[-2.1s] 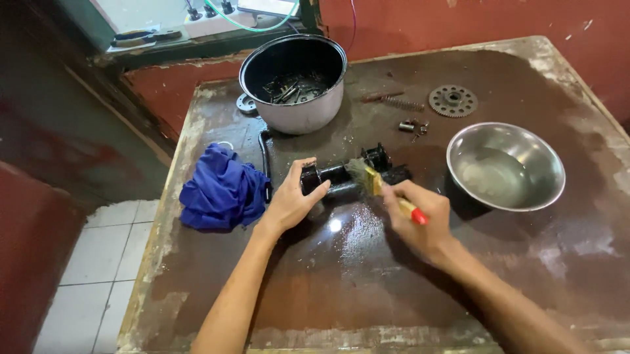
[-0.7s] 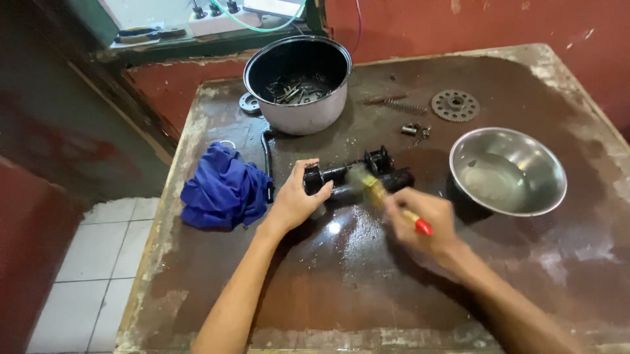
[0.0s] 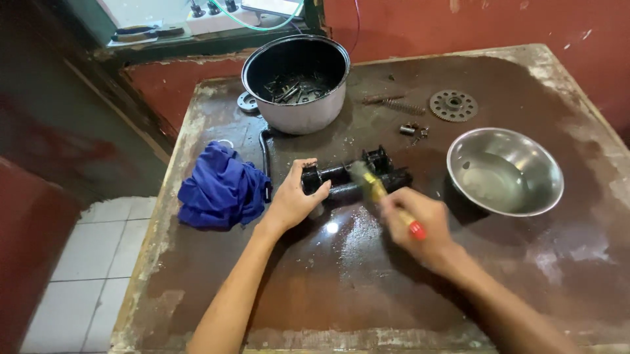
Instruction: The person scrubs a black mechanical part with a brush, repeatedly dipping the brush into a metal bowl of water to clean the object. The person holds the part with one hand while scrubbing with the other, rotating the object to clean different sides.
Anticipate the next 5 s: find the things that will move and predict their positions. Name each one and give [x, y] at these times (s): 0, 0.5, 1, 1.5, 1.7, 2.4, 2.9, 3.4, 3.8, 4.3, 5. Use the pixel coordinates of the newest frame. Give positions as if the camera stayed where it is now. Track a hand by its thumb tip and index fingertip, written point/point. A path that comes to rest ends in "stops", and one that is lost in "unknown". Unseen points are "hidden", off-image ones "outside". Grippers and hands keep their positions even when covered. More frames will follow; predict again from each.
yellow paintbrush with red tip: [384, 198] [379, 200] [365, 214] [385, 194] [368, 212] [379, 200] [377, 198] [361, 205] [387, 195] [379, 196] [375, 202]
left hand: [327, 186]/[311, 161] [328, 186]/[312, 161] [327, 186]/[311, 161] [326, 189]/[312, 161] [326, 190]/[313, 162] [327, 190]/[311, 165] [329, 194]/[331, 166] [328, 196]/[331, 162] [326, 190]/[317, 160] stops
right hand: [378, 204]/[382, 205] [380, 205]/[381, 206] [372, 210]/[374, 210] [382, 201]/[383, 204] [370, 214]/[374, 216] [377, 203]/[379, 207] [374, 208]/[373, 206] [373, 215]/[369, 206] [384, 200]/[383, 205] [376, 203]/[375, 204] [378, 209]/[377, 208]

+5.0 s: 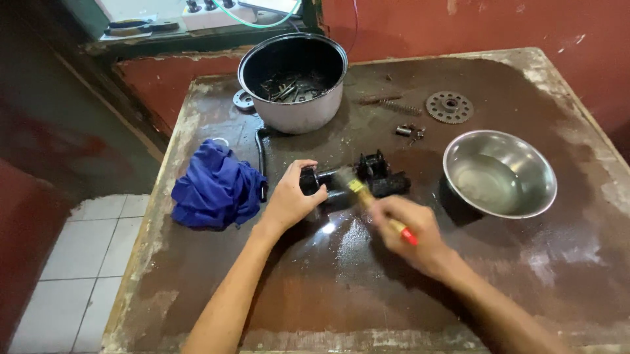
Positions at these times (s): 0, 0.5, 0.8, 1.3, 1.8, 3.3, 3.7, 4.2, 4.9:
yellow paintbrush with red tip: [372, 204] [385, 197] [384, 193] [371, 204] [375, 201] [370, 187] [347, 203] [368, 195] [365, 201]
left hand: [324, 190]/[313, 164] [324, 191]/[313, 164] [324, 190]/[313, 164] [323, 190]/[313, 165] [323, 189]/[313, 164] [317, 177]/[312, 166] [320, 176]/[313, 163] [324, 186]/[312, 162] [329, 208]/[320, 165]
right hand: [375, 211]/[374, 209] [379, 201]/[379, 203] [380, 201]/[380, 202] [373, 210]/[375, 209] [377, 208]/[381, 205] [371, 178]/[375, 183] [349, 207]/[352, 208] [369, 196]/[374, 201] [368, 202]/[369, 203]

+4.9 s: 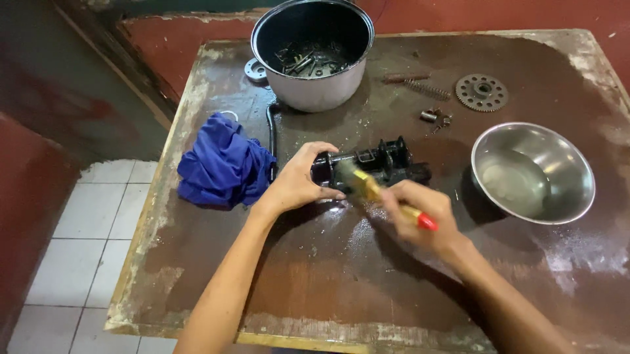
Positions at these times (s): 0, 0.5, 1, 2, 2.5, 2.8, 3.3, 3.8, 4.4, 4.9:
yellow paintbrush with red tip: [382, 194] [386, 194] [398, 186] [409, 166] [394, 183] [395, 181] [418, 160] [408, 171] [421, 182] [417, 177]
black tubular mechanical part: [368, 168] [370, 167] [367, 169] [373, 153] [372, 147] [371, 149] [363, 149] [364, 149] [366, 156] [366, 160]
left hand: [341, 197]/[334, 150] [330, 202]/[337, 164] [344, 196]/[338, 180] [355, 180]/[341, 165] [349, 179]/[333, 160] [349, 178]/[332, 162] [345, 175]/[328, 162] [344, 178]/[327, 161] [338, 184]/[323, 166] [337, 187]/[323, 171]
right hand: [385, 195]/[386, 196] [386, 198]/[390, 201] [399, 184]/[410, 198] [410, 174]/[409, 174] [401, 188]/[402, 184] [402, 189]/[400, 183] [420, 165]/[421, 163] [414, 181]/[413, 179] [433, 180]/[433, 182] [430, 184]/[430, 186]

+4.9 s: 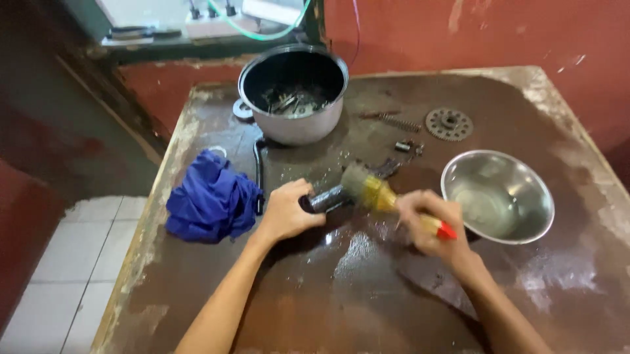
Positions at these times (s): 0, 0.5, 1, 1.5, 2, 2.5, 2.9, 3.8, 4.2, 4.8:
yellow paintbrush with red tip: [394, 203] [397, 202] [397, 195] [397, 197] [382, 215] [399, 193] [534, 194] [378, 208] [391, 202] [376, 217]
right hand: [405, 209]/[405, 211] [402, 205]/[401, 207] [402, 202]/[401, 202] [401, 204]/[400, 201] [388, 219]/[388, 216] [405, 197]/[407, 200] [547, 172]/[554, 183] [391, 203]/[393, 206] [389, 210]/[390, 209] [382, 218]/[380, 217]

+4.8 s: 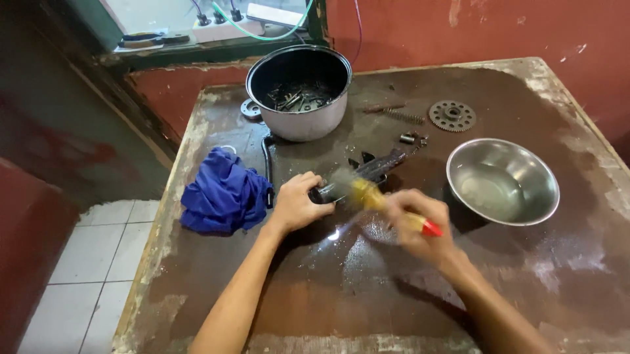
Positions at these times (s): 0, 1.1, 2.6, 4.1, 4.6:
yellow paintbrush with red tip: [382, 204] [388, 195] [413, 200] [413, 185] [393, 200]
right hand: [388, 204]/[386, 203] [394, 200]/[392, 197] [418, 198]/[417, 199] [413, 197]/[410, 196] [400, 204]/[398, 201]

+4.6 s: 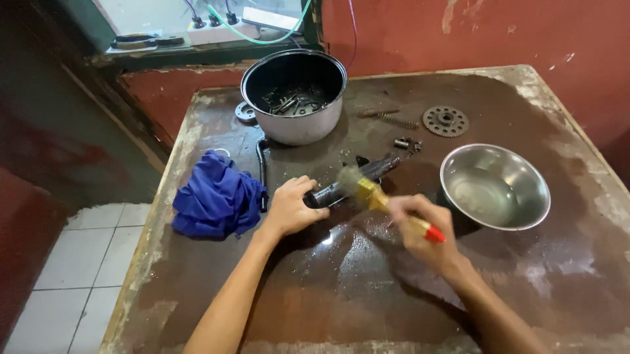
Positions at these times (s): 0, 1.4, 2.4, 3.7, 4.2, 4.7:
yellow paintbrush with red tip: [388, 205] [395, 200] [402, 194] [383, 211] [395, 197] [391, 203]

